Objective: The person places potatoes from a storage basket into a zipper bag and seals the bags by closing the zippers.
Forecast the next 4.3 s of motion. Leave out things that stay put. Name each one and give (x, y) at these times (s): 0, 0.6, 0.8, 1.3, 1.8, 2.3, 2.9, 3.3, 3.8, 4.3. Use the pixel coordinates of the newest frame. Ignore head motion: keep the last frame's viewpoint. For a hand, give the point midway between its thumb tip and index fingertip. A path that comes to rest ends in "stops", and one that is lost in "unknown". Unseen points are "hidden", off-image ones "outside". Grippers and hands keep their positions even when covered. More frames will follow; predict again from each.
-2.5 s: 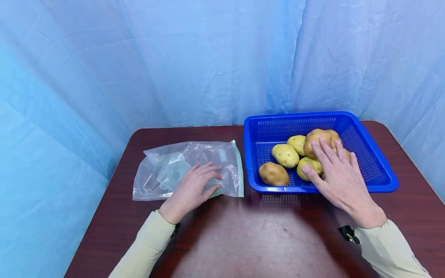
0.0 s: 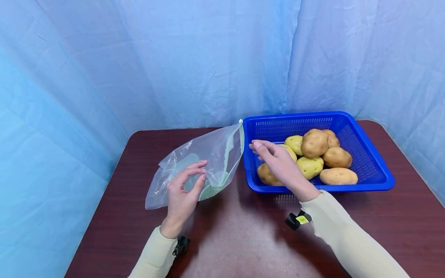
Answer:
clear zipper bag: (198, 165) (199, 166) (198, 167) (201, 165) (204, 166) (206, 167) stops
left hand: (210, 172) (211, 174) (211, 175) (207, 168) (223, 138) (232, 135) (212, 146) (214, 152) (221, 154) (225, 152)
right hand: (256, 142) (247, 146) (245, 147) (244, 147) (243, 147) (244, 148) (250, 150) (253, 150) (257, 150) (274, 142)

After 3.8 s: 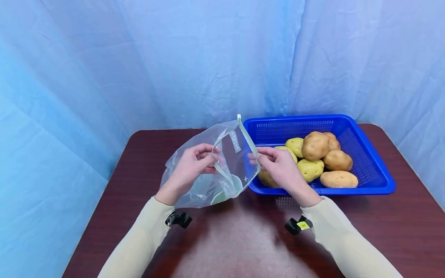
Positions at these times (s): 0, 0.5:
right hand: (258, 152) (275, 143)

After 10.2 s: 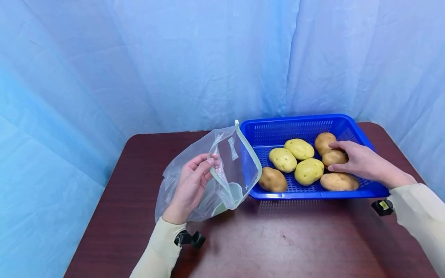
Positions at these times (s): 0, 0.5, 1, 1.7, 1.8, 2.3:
oval brown potato: (336, 160) (337, 157) (340, 150) (338, 142) (337, 141) (326, 140)
right hand: (330, 156) (333, 153) (339, 145) (340, 138) (340, 138) (332, 137)

